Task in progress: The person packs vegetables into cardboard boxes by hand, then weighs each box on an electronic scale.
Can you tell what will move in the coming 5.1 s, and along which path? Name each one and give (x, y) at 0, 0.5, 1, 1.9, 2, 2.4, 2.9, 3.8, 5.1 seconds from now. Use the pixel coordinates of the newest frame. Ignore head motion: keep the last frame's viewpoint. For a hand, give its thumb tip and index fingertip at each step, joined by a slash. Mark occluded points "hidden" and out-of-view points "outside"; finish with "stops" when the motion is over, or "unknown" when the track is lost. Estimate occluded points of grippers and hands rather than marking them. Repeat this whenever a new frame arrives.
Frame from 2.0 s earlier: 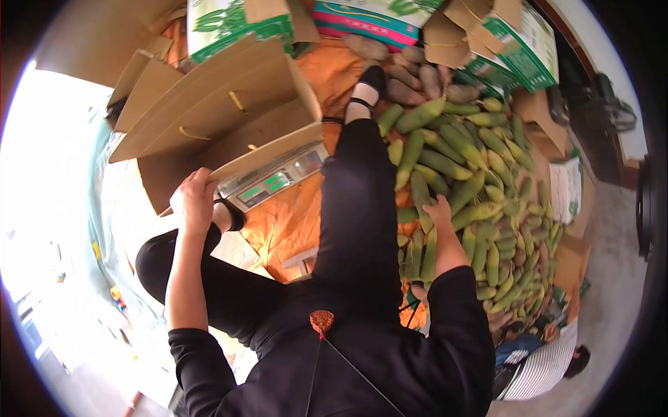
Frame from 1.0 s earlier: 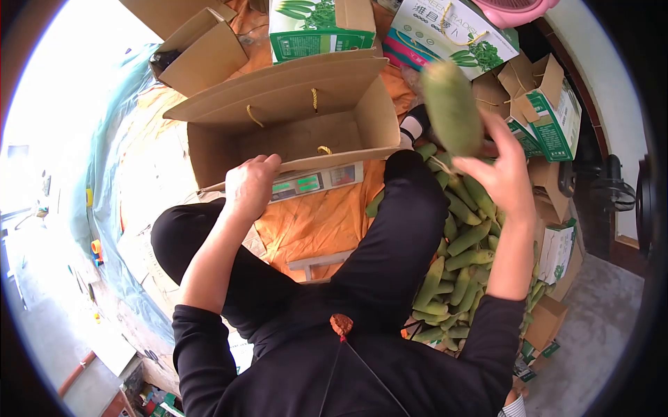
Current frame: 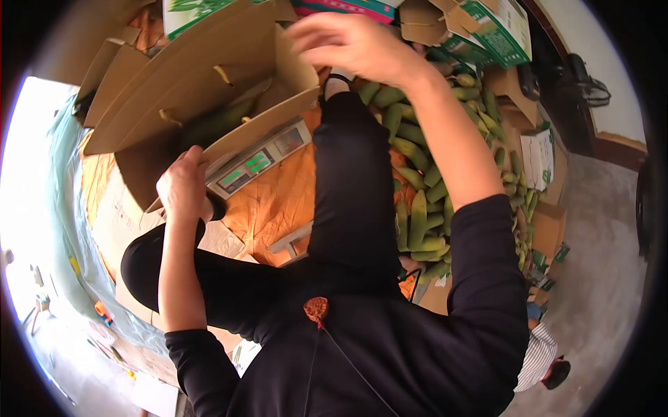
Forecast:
green radish: hidden (380, 188) (392, 185) (177, 91) (166, 124) (174, 146) (209, 125) stops
green radish: (391, 122) (391, 122) (391, 122) (391, 122) (391, 122) (391, 122) (391, 122) (390, 125) (196, 118)
right hand: (307, 63)/(294, 44) (397, 179)/(399, 184) (377, 178)/(379, 184) (193, 103)/(148, 64) (181, 127)/(148, 106) (175, 146)/(171, 135) (387, 64)/(390, 55) (381, 141)/(388, 140) (237, 121)/(232, 98)

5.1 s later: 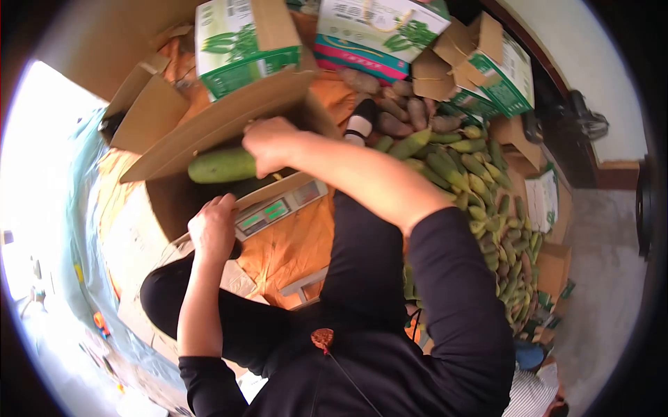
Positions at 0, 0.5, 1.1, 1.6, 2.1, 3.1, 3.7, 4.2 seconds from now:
green radish: (228, 166) (278, 163) (278, 163) (278, 163) (278, 163) (278, 163) hidden hidden
green radish with long root: (446, 169) (446, 169) (445, 171) (442, 168) (440, 102) (288, 148) stops
right hand: (266, 174)/(262, 151) (288, 131)/(286, 116) (463, 179)/(453, 191) (460, 167)/(456, 173) (459, 105)/(467, 86) (393, 128)/(397, 109) (427, 274)/(435, 271) (416, 279)/(432, 277)

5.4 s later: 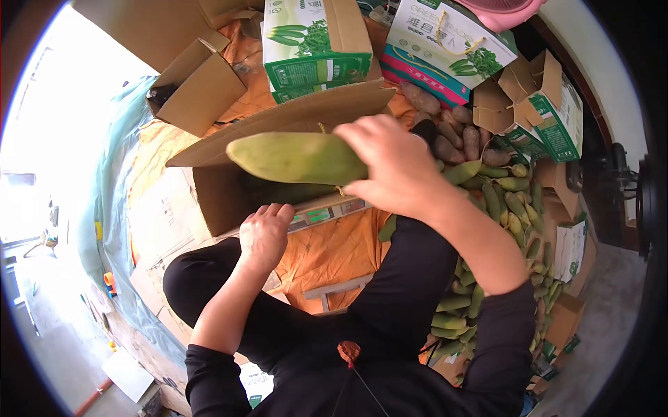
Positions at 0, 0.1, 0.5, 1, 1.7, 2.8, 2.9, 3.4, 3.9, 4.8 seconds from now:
green radish: (297, 158) (271, 167) hidden hidden hidden (298, 184) (298, 184) (298, 184) (298, 184) hidden
pale green radish with long root: (435, 301) (435, 301) (435, 301) (435, 301) (435, 290) (434, 297) (435, 295) (505, 223) (273, 164) (280, 166)
left hand: (284, 220)/(284, 217) (282, 220)/(283, 217) (279, 213)/(278, 200) (281, 213)/(276, 195) (283, 213)/(281, 203) (287, 222)/(284, 211) (287, 223)/(285, 209) (273, 229)/(270, 216) (267, 230)/(264, 225) (286, 226)/(281, 206)
right hand: (359, 179)/(350, 139) (328, 177)/(318, 155) (349, 197)/(351, 158) (462, 294)/(466, 291) (433, 297)/(441, 297) (453, 276)/(452, 275) (462, 272)/(461, 272) (555, 243)/(551, 236) (316, 140)/(308, 141) (443, 271)/(441, 272)

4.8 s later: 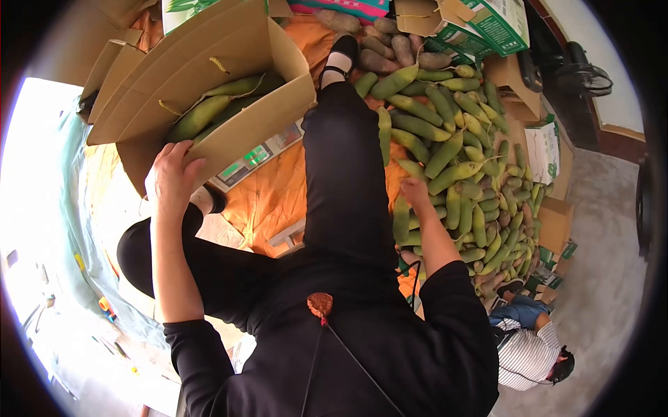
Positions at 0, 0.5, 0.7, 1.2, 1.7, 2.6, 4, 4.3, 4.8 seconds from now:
green radish: (401, 217) (401, 217) (401, 217) (401, 217) (401, 212) (418, 82) (244, 99) stops
left hand: (198, 161)/(191, 144) (201, 156)/(195, 139) (203, 155)/(196, 138) (204, 150)/(196, 136) (205, 150)/(196, 135) (192, 166)/(187, 151) (195, 147)/(187, 136) stops
right hand: (403, 181)/(402, 183) (398, 207)/(398, 208) (402, 214)/(402, 214) (404, 229)/(409, 226) (395, 227)/(411, 218) (414, 130)/(426, 96) (319, 41)/(327, 60) (312, 51)/(324, 69) (321, 83)/(327, 91)

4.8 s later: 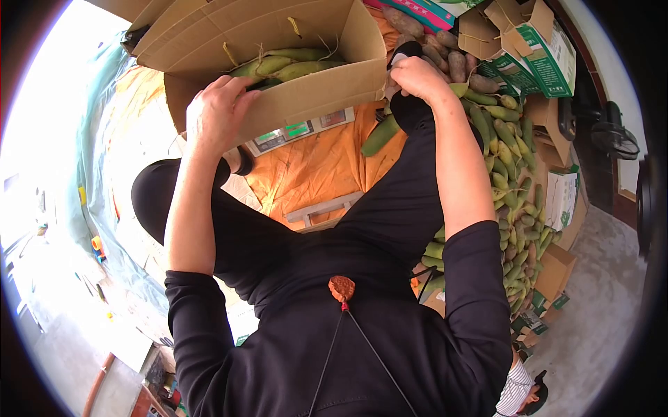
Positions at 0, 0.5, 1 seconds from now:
left hand: (254, 93)/(248, 83) (190, 83)/(169, 92) (185, 107)/(187, 118)
right hand: (391, 73)/(393, 83) (389, 38)/(399, 58) (366, 38)/(378, 40)

